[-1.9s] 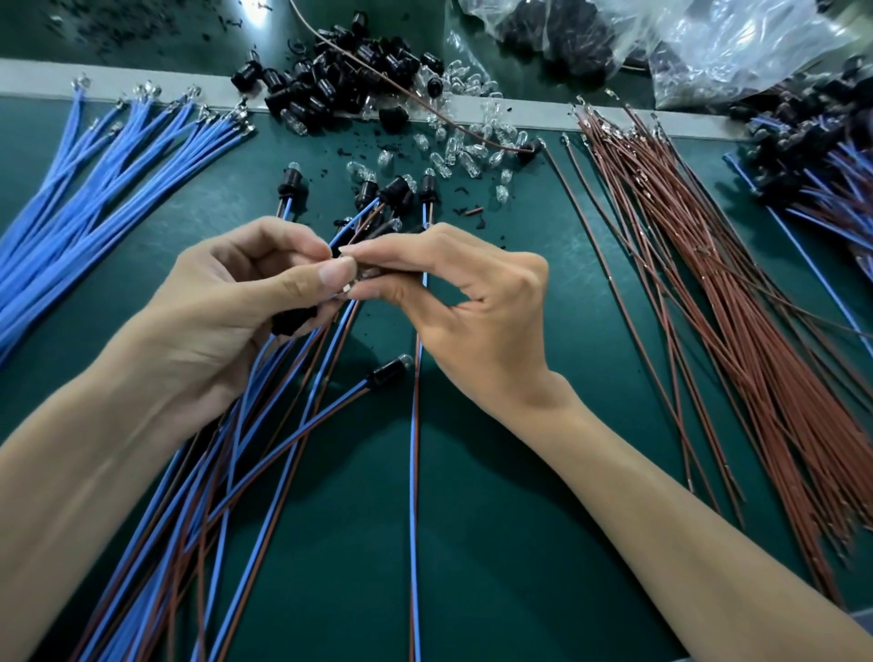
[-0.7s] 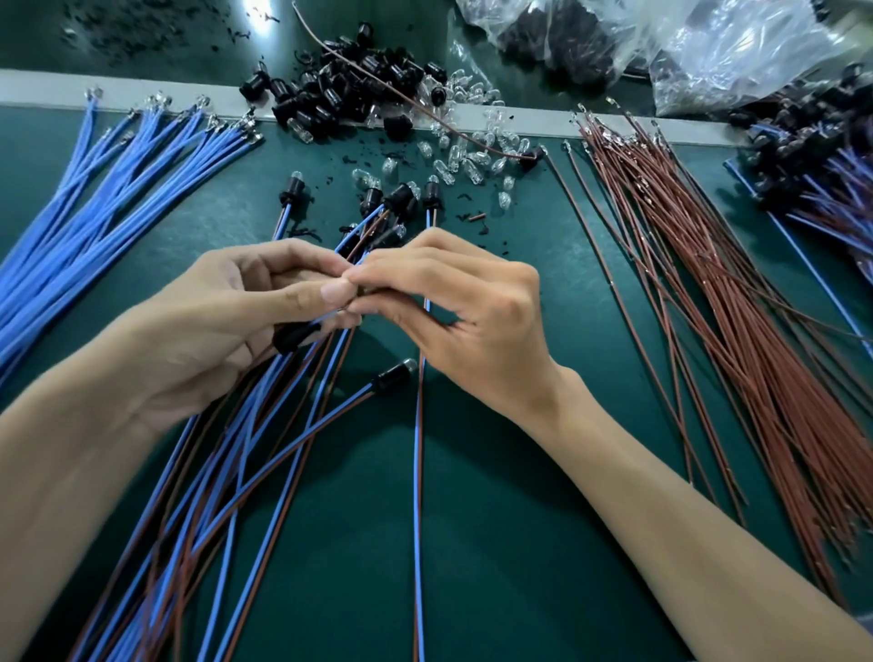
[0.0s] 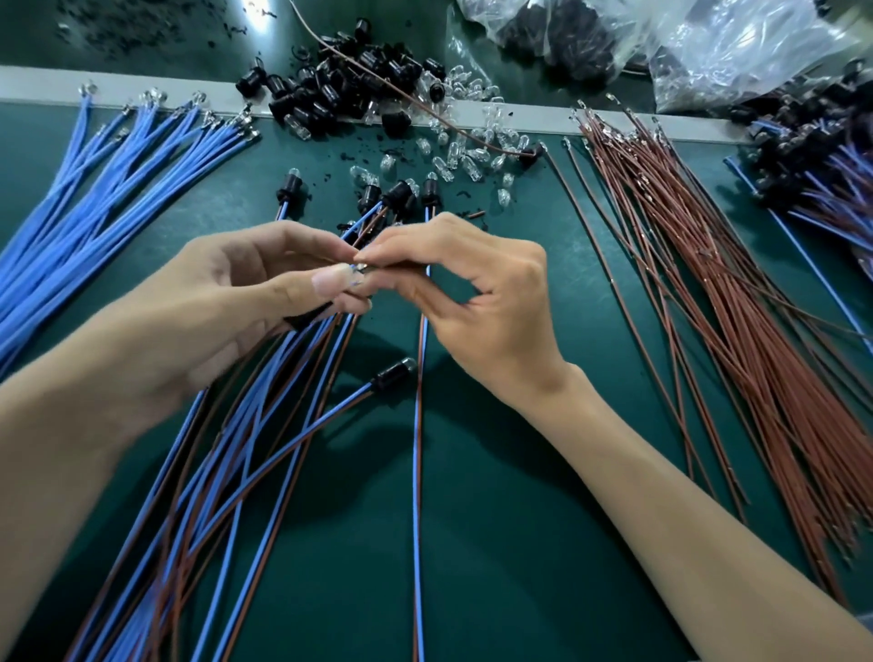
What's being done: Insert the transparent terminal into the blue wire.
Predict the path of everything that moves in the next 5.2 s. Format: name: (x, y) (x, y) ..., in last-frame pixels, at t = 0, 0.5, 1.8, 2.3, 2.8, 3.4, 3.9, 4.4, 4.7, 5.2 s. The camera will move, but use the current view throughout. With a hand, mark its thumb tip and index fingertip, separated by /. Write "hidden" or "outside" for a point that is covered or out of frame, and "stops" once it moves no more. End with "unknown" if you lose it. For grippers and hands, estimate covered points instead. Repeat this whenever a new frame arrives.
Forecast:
blue and brown wire pair with black socket: (306, 318) (335, 263) (373, 293) (385, 299) (374, 269) (369, 276) (371, 270) (351, 270) (336, 261) (348, 260)
left hand: (340, 284)/(361, 258) (316, 251)/(330, 311) (354, 278)/(342, 354) (360, 282)/(338, 357) (355, 282)/(364, 315) (353, 276)/(373, 315) (371, 275)/(384, 287) (366, 275)/(348, 272) (358, 269)/(354, 266) (354, 260)/(357, 274)
right hand: (377, 270)/(376, 246) (399, 252)/(400, 226) (358, 300)/(363, 279) (355, 309)/(371, 290) (378, 279)/(370, 252) (368, 290)/(360, 261) (381, 267)/(372, 258) (432, 228)/(432, 221) (412, 242)/(409, 220) (393, 263)/(375, 224)

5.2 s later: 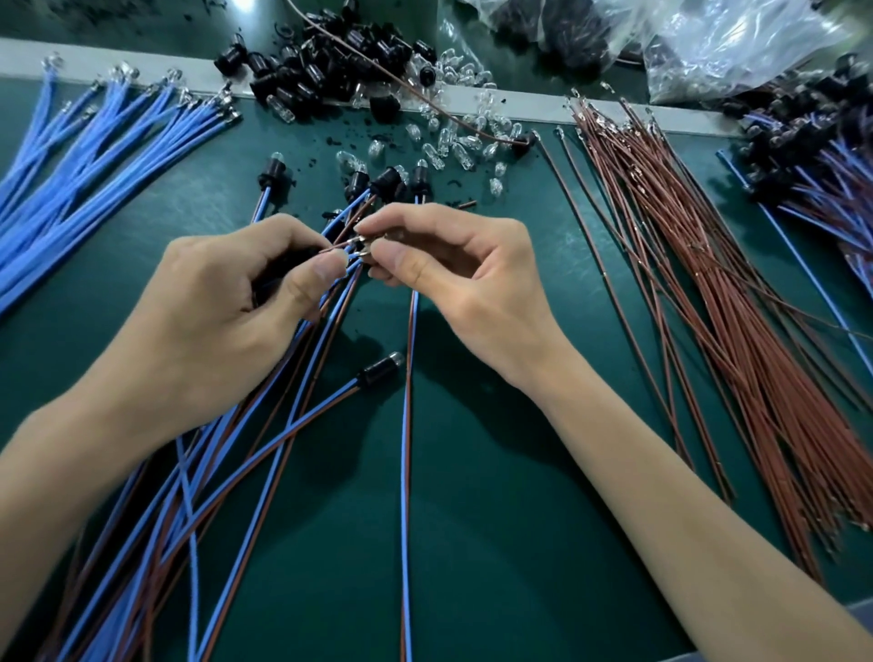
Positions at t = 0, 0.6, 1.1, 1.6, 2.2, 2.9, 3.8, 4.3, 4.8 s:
blue and brown wire pair with black socket: (334, 251) (352, 250) (350, 248) (346, 247) (374, 285) (341, 279) (364, 246) (279, 187) (300, 208)
left hand: (340, 251)/(343, 265) (333, 236)/(334, 257) (325, 230)/(335, 285) (323, 219)/(329, 298) (353, 276)/(358, 345) (339, 256)/(310, 340) (331, 265)/(333, 328) (207, 214)/(222, 189) (293, 273)/(300, 256)
right hand: (381, 255)/(362, 213) (373, 254)/(358, 218) (379, 251)/(365, 210) (362, 256)/(344, 219) (340, 304)/(329, 276) (347, 274)/(350, 265) (395, 195)/(396, 202) (428, 206)/(419, 190) (398, 243)/(386, 221)

